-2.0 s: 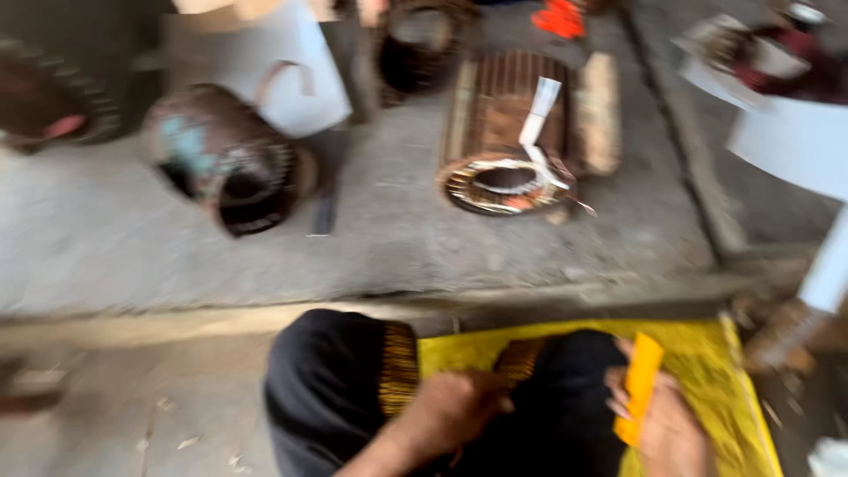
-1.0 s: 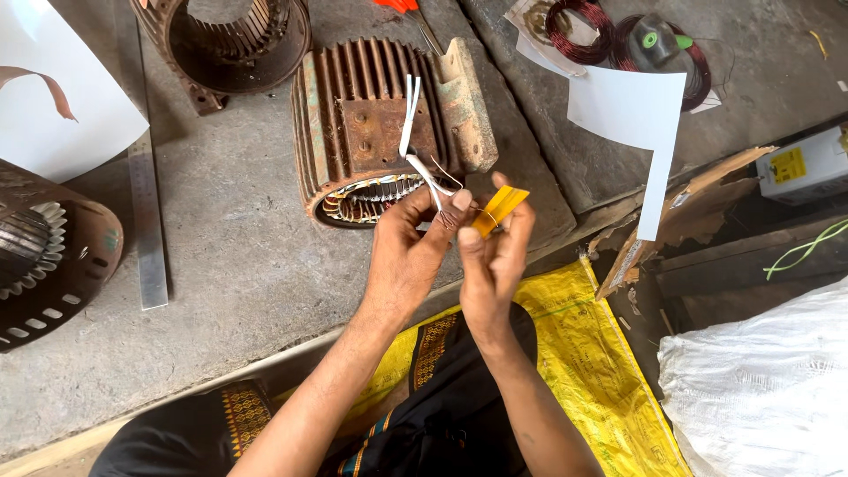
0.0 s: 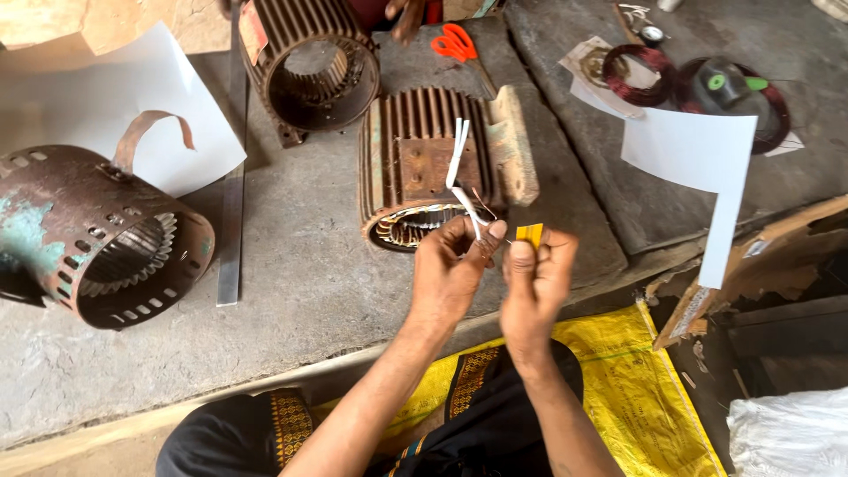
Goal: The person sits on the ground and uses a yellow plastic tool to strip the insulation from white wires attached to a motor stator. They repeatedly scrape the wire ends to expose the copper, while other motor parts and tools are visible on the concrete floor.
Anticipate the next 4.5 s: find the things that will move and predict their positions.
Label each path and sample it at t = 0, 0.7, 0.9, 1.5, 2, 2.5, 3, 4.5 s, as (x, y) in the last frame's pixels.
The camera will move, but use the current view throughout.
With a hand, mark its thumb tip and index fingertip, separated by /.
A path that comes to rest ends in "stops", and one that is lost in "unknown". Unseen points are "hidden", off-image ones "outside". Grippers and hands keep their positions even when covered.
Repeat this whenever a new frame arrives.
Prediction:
yellow plastic stripping tool: (527, 242) (528, 241) (529, 243) (534, 251) (612, 245) (581, 222) (577, 263) (559, 227)
left hand: (503, 229)/(499, 244) (500, 224)/(497, 243) (498, 223)/(491, 244) (512, 226)/(517, 237) (516, 229)/(529, 240) (511, 225)/(530, 236) (507, 214)/(545, 231) (509, 225)/(538, 236)
right hand: (518, 250)/(530, 241) (508, 242)/(525, 236) (529, 265)/(538, 259) (533, 256)/(546, 249) (605, 233)/(613, 240) (568, 228)/(580, 231) (577, 262)/(584, 245) (554, 239)/(567, 245)

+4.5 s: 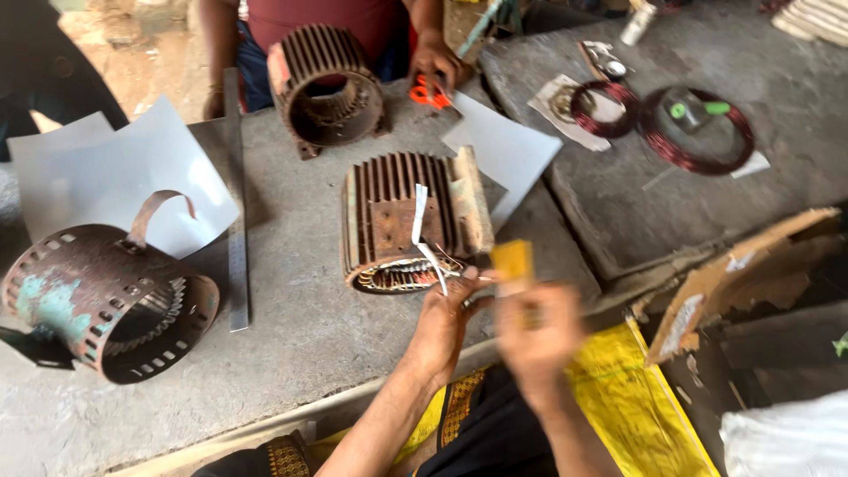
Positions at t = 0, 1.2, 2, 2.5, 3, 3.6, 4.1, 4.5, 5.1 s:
yellow plastic stripping tool: (515, 269) (545, 258) (519, 278) (552, 253) (516, 282) (491, 278) (494, 279) (702, 399) (562, 339)
left hand: (470, 271)/(500, 276) (467, 267)/(495, 275) (462, 273)/(484, 279) (459, 279)/(483, 282) (456, 275)/(466, 285) (453, 261)/(457, 300) (448, 263)/(452, 303) stops
right hand: (512, 281)/(524, 286) (539, 266)/(545, 270) (514, 301)/(520, 302) (541, 281)/(548, 284) (507, 302)/(502, 285) (515, 298)/(500, 306) (466, 304)/(481, 289) (635, 390)/(618, 387) (537, 357)/(535, 355)

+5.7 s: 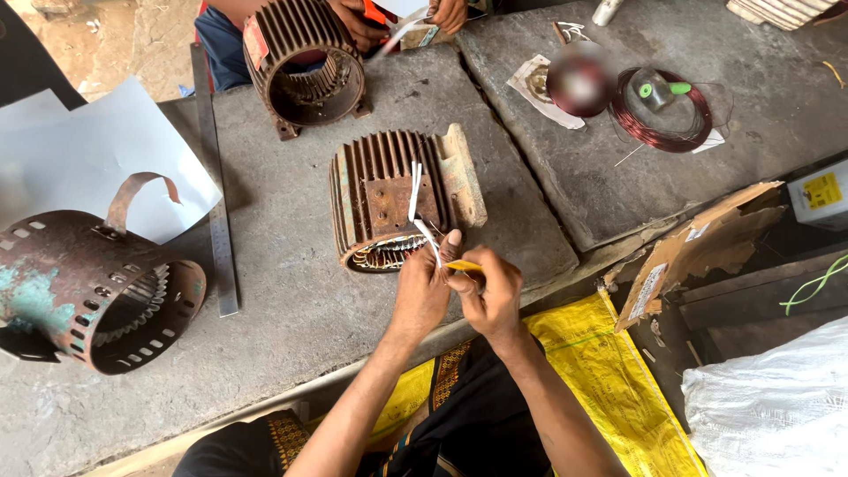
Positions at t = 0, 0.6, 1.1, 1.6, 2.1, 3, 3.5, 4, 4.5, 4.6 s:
yellow plastic stripping tool: (465, 266) (461, 284) (481, 376) (450, 281) (507, 388) (558, 434) (469, 266) (496, 340) (456, 303) (477, 368)
left hand: (456, 235)/(453, 274) (459, 247)/(449, 272) (459, 242)/(447, 278) (454, 244)/(446, 264) (453, 233)/(438, 264) (456, 232)/(442, 267) (453, 234)/(444, 266) (447, 233)/(432, 266) stops
right hand: (452, 279)/(465, 262) (459, 311)/(483, 260) (499, 367)/(516, 361) (447, 295)/(465, 253) (513, 370)/(523, 323) (518, 403)/(524, 382) (450, 283)/(469, 252) (499, 357)/(523, 311) (465, 280)/(469, 274) (487, 336)/(492, 330)

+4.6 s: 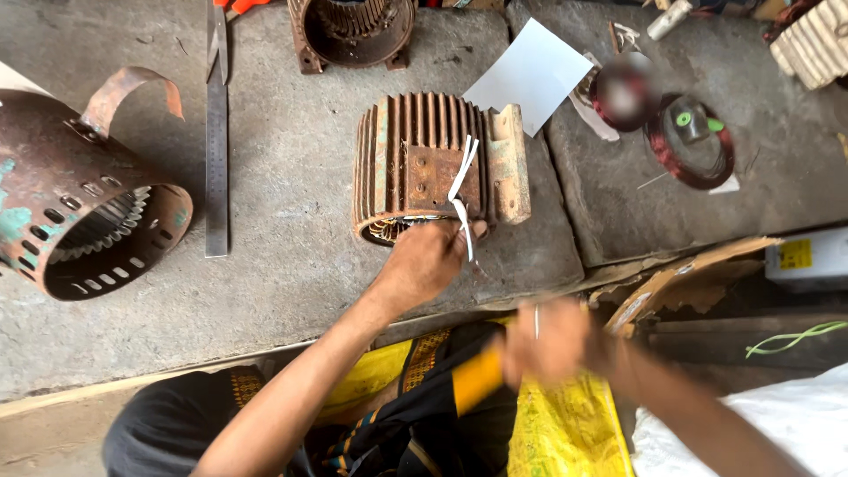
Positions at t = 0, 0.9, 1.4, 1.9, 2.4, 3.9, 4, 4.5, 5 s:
yellow plastic stripping tool: (482, 375) (526, 256) (523, 258) (501, 263) (547, 326) (555, 339) (534, 297) (519, 284) (504, 271)
left hand: (480, 232)/(456, 256) (474, 230)/(462, 260) (481, 228)/(469, 257) (482, 234)/(465, 267) (478, 233)/(464, 264) (475, 228)/(465, 258) (473, 227)/(458, 257) (468, 238)/(470, 229) (486, 248)/(480, 245)
right hand: (498, 344)/(507, 339) (520, 277)/(507, 287) (488, 268)/(506, 254) (482, 272)/(486, 264) (516, 338)/(553, 315) (506, 343)/(523, 323) (493, 311)/(500, 291) (485, 264)/(477, 270) (478, 284)/(472, 292)

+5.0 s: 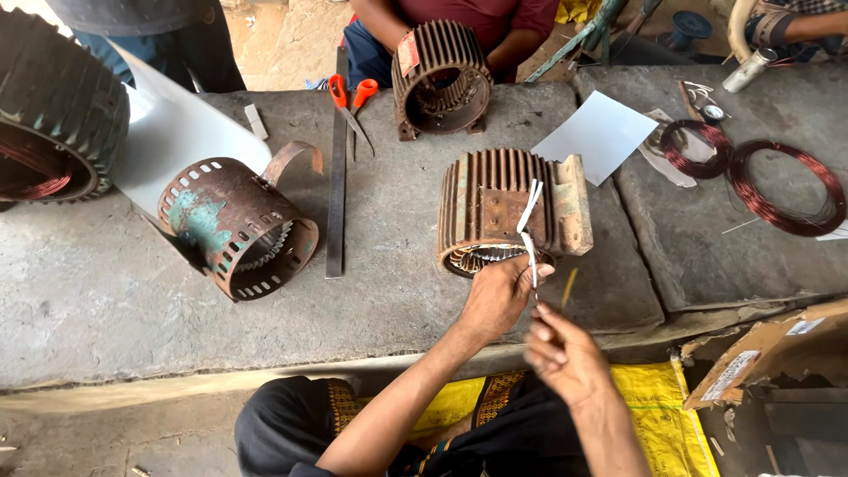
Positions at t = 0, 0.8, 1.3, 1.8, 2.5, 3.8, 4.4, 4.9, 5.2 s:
yellow plastic stripping tool: (567, 294) (585, 300) (595, 284) (598, 322) (546, 290) (523, 312) (513, 304) (526, 452) (515, 312)
white-sleeved copper lead wires: (533, 261) (517, 251) (515, 258) (520, 255) (519, 255) (517, 248) (521, 255) (525, 258) (520, 252)
left hand: (546, 270)/(542, 270) (536, 271)/(532, 280) (537, 273)/(536, 280) (532, 275)/(531, 284) (527, 278)/(535, 279) (525, 276)/(523, 279) (528, 282)/(524, 285) (535, 280)/(514, 292) (523, 275)/(508, 282)
right hand: (543, 306)/(537, 314) (560, 313)/(543, 312) (555, 292)/(553, 298) (566, 331)/(583, 310) (532, 292)/(545, 286) (507, 337)/(542, 305) (528, 295)/(538, 294) (525, 429)/(521, 414) (513, 319)/(541, 294)

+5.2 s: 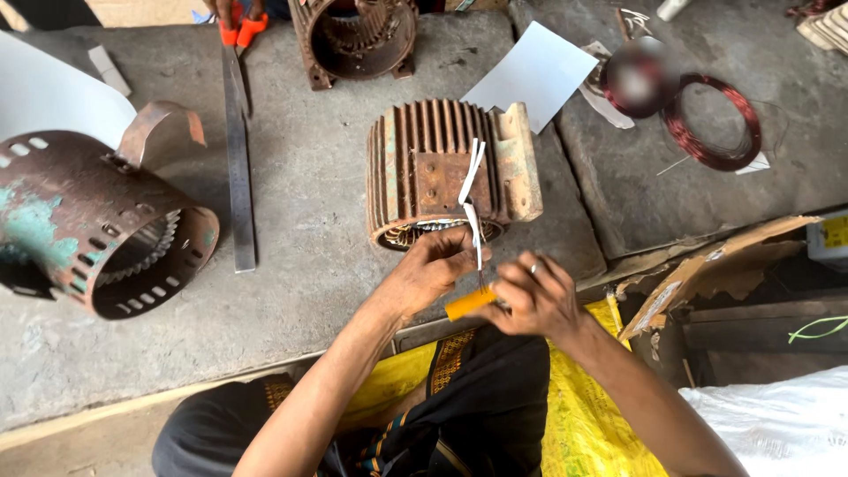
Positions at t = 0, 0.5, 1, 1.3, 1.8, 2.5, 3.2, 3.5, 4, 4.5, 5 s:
yellow plastic stripping tool: (473, 302) (475, 448) (470, 296) (494, 373) hidden hidden (585, 290) (517, 286) (519, 295) (520, 304) (523, 281)
left hand: (480, 259)/(464, 268) (485, 264)/(468, 277) (481, 268)/(466, 277) (485, 267)/(473, 279) (484, 266)/(466, 278) (481, 271)/(483, 266) (485, 266)/(485, 269) (489, 264)/(484, 273) (492, 267)/(491, 274) (495, 261)/(492, 266) (489, 261)/(488, 263)
right hand: (470, 308)/(501, 281) (483, 419)/(490, 416) (495, 287)/(508, 292) (487, 377)/(507, 344) (490, 318)/(499, 329) (420, 475)/(411, 451) (569, 340)/(559, 308) (513, 297)/(489, 302) (495, 286)/(502, 306) (509, 310)/(505, 306) (502, 293)/(495, 297)

